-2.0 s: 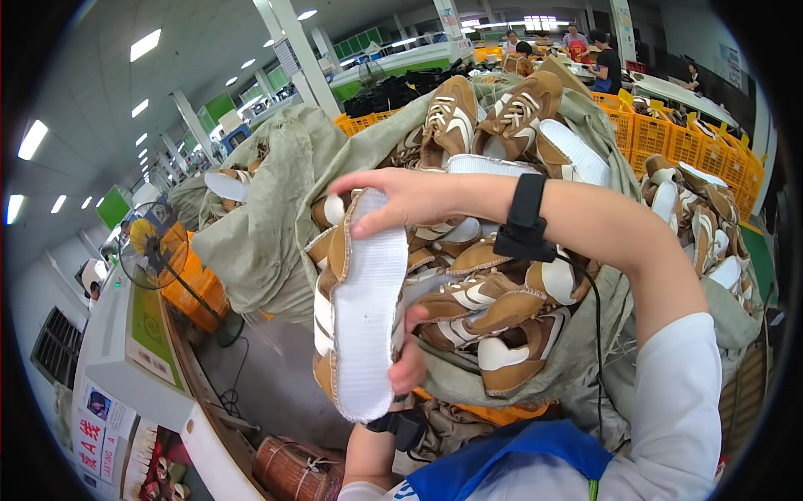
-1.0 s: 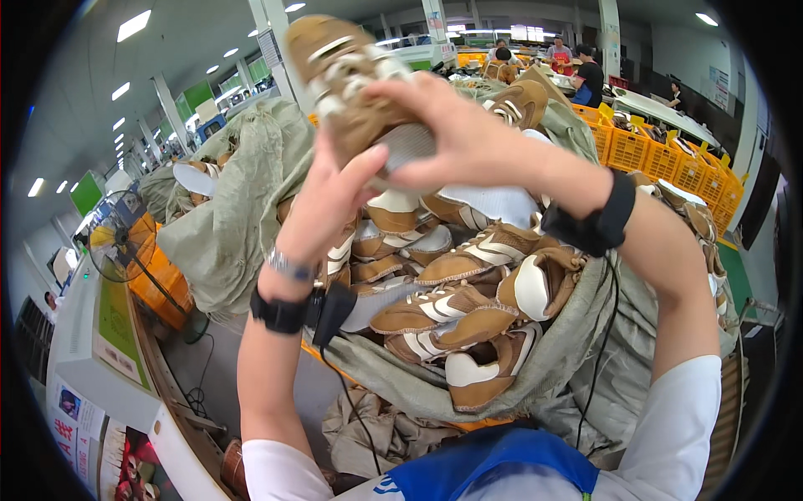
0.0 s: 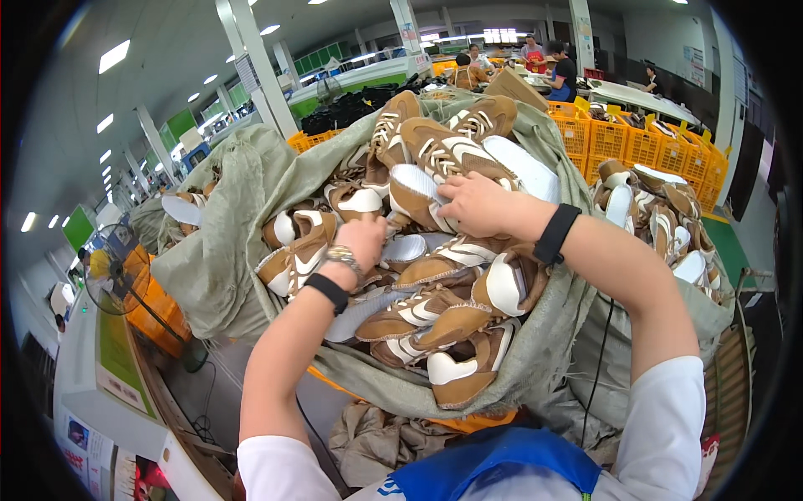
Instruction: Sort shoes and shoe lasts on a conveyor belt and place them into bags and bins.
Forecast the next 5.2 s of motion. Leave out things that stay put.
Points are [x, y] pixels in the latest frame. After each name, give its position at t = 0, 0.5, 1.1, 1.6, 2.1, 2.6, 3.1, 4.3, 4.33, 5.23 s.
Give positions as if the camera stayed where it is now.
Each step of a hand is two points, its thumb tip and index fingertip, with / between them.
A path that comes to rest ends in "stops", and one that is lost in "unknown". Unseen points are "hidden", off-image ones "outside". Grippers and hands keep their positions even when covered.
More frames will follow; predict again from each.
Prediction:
brown and white sneaker upper: [383, 229] [295, 251] [299, 319] [299, 312] [288, 340] [277, 345] [272, 359] [205, 250] [216, 235] [207, 380]
brown and white sneaker upper: [420, 198] [403, 177] [409, 243] [417, 219] [398, 231] [378, 244] [378, 244] hidden hidden hidden
brown and white sneaker upper: hidden hidden [322, 269] [322, 269] [321, 297] [300, 182] [365, 194] hidden hidden hidden
brown and white sneaker upper: hidden hidden hidden hidden hidden [339, 283] [339, 283] [288, 232] [281, 233] [215, 420]
left hand: [372, 236]/[374, 226] [264, 249]/[288, 242] [264, 345]/[281, 323] [267, 330]/[284, 309] [259, 360]/[274, 338] [247, 365]/[261, 343] [244, 379]/[255, 358] [269, 291]/[237, 275] [281, 274]/[245, 256] [204, 443]/[204, 421]
right hand: [464, 224]/[446, 215] [447, 213]/[431, 204] [408, 248]/[405, 236] [475, 164]/[475, 177] [350, 277]/[309, 262] [310, 176]/[324, 159] [373, 188]/[344, 160] [293, 166]/[299, 159] [281, 177]/[288, 170] [347, 332]/[320, 323]

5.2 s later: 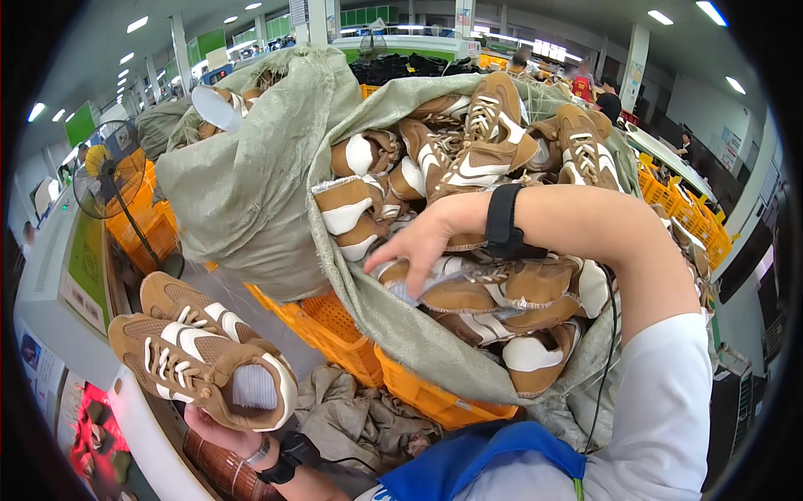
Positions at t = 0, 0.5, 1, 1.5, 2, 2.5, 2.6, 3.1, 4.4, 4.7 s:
brown and white sneaker upper: [201, 316] [229, 297] [249, 294] [254, 301] [272, 316] [296, 309] [320, 307] [342, 315] [332, 252] [348, 247]
brown and white sneaker upper: [203, 369] [231, 350] [247, 348] [254, 355] [269, 366] [288, 364] [304, 358] [322, 366] [304, 295] [316, 282]
brown and white sneaker upper: [420, 278] [415, 169] [527, 71] [508, 142] [508, 142] hidden hidden hidden hidden hidden
brown and white sneaker upper: hidden [410, 265] [410, 265] [410, 265] [404, 259] [383, 121] [363, 124] [432, 233] [258, 287] [275, 270]
brown and white sneaker upper: hidden hidden hidden hidden hidden hidden hidden hidden [471, 166] [535, 176]
left hand: [187, 400]/[189, 370] [207, 384]/[215, 352] [227, 381]/[228, 348] [234, 389]/[236, 358] [250, 398]/[251, 366] [253, 391]/[267, 362] [265, 379]/[286, 357] [301, 386]/[323, 364] [291, 317]/[294, 298] [306, 297]/[308, 278]
right hand: [410, 293]/[371, 275] [436, 120]/[418, 104] [519, 56]/[494, 14] [405, 230]/[403, 229] [431, 288]/[406, 268] [387, 104]/[388, 103] [379, 93]/[376, 93] [403, 379]/[350, 378] [528, 111]/[510, 127] [602, 160]/[592, 144]

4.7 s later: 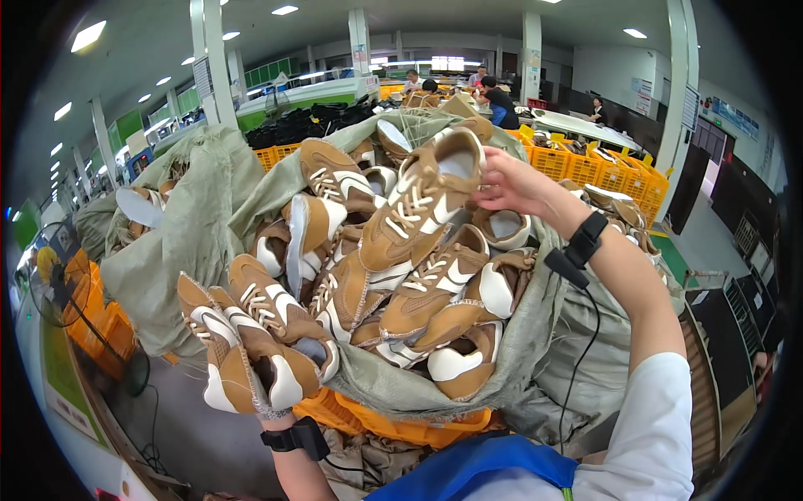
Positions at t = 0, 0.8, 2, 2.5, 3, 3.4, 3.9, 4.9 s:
brown and white sneaker upper: [279, 313] [248, 392] [249, 395] [271, 356] [261, 384] [254, 411] hidden hidden
brown and white sneaker upper: [260, 351] [246, 434] [247, 431] [262, 389] [258, 418] [254, 442] hidden hidden
brown and white sneaker upper: [220, 348] [203, 445] [201, 434] [221, 389] [210, 422] [203, 444] hidden hidden
brown and white sneaker upper: [420, 203] [435, 254] [435, 254] [435, 254] [435, 254] [435, 254] hidden hidden
brown and white sneaker upper: [310, 238] [314, 242] [347, 156] [347, 156] [347, 156] [347, 156] [347, 156] hidden
brown and white sneaker upper: hidden [253, 263] [254, 257] [398, 177] [361, 185] [361, 185] [361, 185] hidden
brown and white sneaker upper: hidden hidden hidden [288, 244] [297, 255] [308, 242] [236, 341] hidden
left hand: [255, 366]/[253, 349] [247, 447]/[243, 429] [238, 445]/[238, 424] [235, 405]/[239, 385] [236, 442]/[240, 418] [240, 458]/[244, 434] [265, 409]/[264, 389] unknown
right hand: [480, 166]/[471, 154] [308, 216]/[295, 201] [340, 220]/[301, 225] [513, 149]/[478, 145] [298, 248]/[287, 239] [306, 242]/[296, 224] [353, 402]/[315, 360] unknown

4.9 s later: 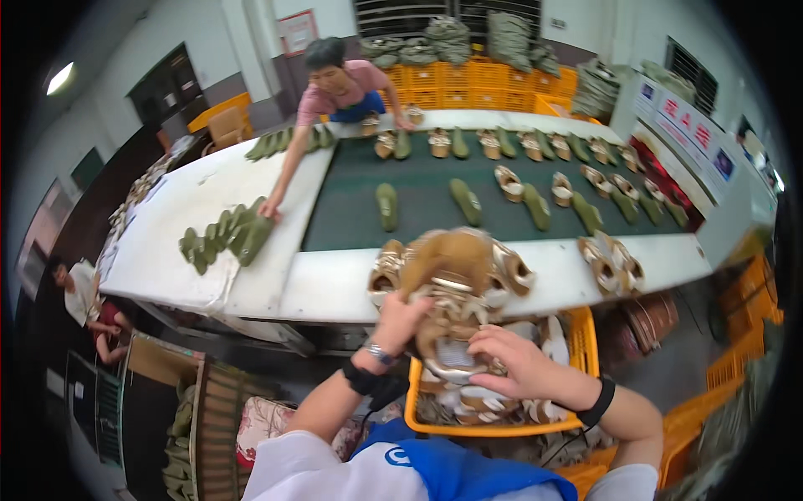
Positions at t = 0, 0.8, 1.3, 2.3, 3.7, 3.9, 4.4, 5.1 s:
bunch of brown sneaker uppers: [448, 288] [271, 183] [282, 193] stops
brown and white sneaker upper: [386, 272] [386, 272] [386, 272] [385, 258] [451, 184] stops
brown and white sneaker upper: hidden [423, 277] [423, 277] [423, 277] [381, 205] [386, 208] stops
brown and white sneaker upper: hidden [431, 244] [449, 264] [461, 269] [415, 274] stops
green shoe last: [386, 205] [386, 205] [386, 205] [386, 205] [408, 208] [421, 212] [413, 197] [422, 205]
left hand: [432, 304]/[434, 294] [274, 183]/[270, 172] [345, 236]/[351, 222] [376, 295]/[377, 288] [383, 230]/[382, 227] [391, 234]/[392, 231] [349, 192]/[364, 175] [221, 221]/[233, 200]
right hand: [482, 381]/[485, 357] [416, 278]/[421, 274] [461, 281]/[469, 273] [457, 296]/[458, 283] [401, 220]/[406, 209] [415, 220]/[418, 207] [395, 217]/[394, 208] [289, 269]/[280, 262]

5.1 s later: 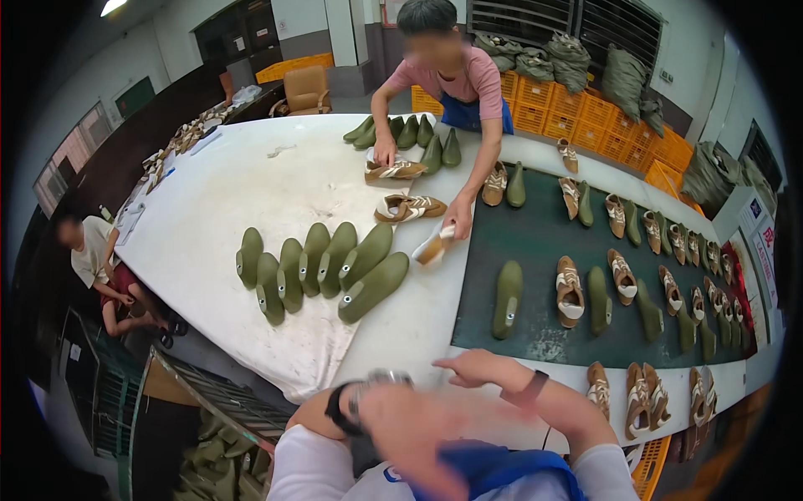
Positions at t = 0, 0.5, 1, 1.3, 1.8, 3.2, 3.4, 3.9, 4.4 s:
brown and white sneaker upper: [597, 392] [597, 392] [597, 392] [597, 392] [580, 400] [495, 255] stops
green shoe last: [507, 298] [507, 298] [507, 298] [507, 298] [510, 299] [527, 303] stops
green shoe last: [374, 287] [372, 286] [420, 317] [446, 376] stops
green shoe last: [365, 256] [363, 260] [376, 298] [417, 354] hidden [414, 349] [420, 339] hidden hidden
green shoe last: [336, 259] [335, 248] [354, 278] [343, 353] stops
brown and white sneaker upper: hidden hidden hidden hidden hidden hidden [587, 463] [572, 461] [590, 481]
left hand: [485, 429]/[529, 382] [357, 282]/[344, 260] [364, 321]/[350, 306] [397, 381]/[387, 355] [496, 326]/[499, 291] [386, 373]/[390, 345] [393, 368]/[391, 339] [474, 400]/[476, 380] [559, 480]/[559, 472]
right hand: [448, 376]/[432, 361] [345, 307]/[351, 292] [403, 342]/[404, 335] [477, 406]/[478, 386] [569, 443]/[585, 426] [552, 419]/[545, 422] [553, 491]/[549, 494] [543, 459]/[544, 462] [563, 496]/[555, 490]

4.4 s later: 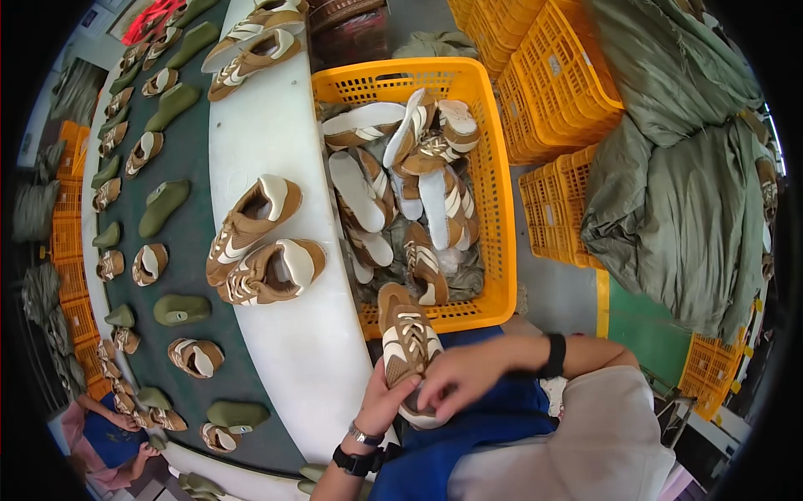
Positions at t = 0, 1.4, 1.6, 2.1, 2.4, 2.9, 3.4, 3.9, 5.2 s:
green shoe last: [337, 475] [337, 475] [337, 475] [337, 475] [337, 475] [351, 488] [290, 475] [268, 489] [268, 489]
green shoe last: hidden hidden outside outside outside [341, 492] [349, 485] [349, 496] [346, 494]
brown and white sneaker upper: [412, 351] outside outside outside [336, 480] outside stops
brown and white sneaker upper: [424, 263] [394, 302] [316, 401] [317, 401] [317, 390] [303, 404] stops
left hand: [414, 379]/[402, 351] outside/[316, 495] outside [338, 500]/[324, 490] [343, 460]/[317, 449] [377, 494]/[356, 499] [390, 490]/[370, 493] [388, 499]/outside [377, 497]/[360, 500]
right hand: [437, 400]/[429, 396] [419, 327]/[432, 327] [368, 412]/[376, 405] [372, 420]/[368, 401] [371, 414]/[362, 399] [379, 500]/[361, 492] [290, 479]/[291, 474] [321, 469]/[313, 458] [262, 469]/[255, 469]

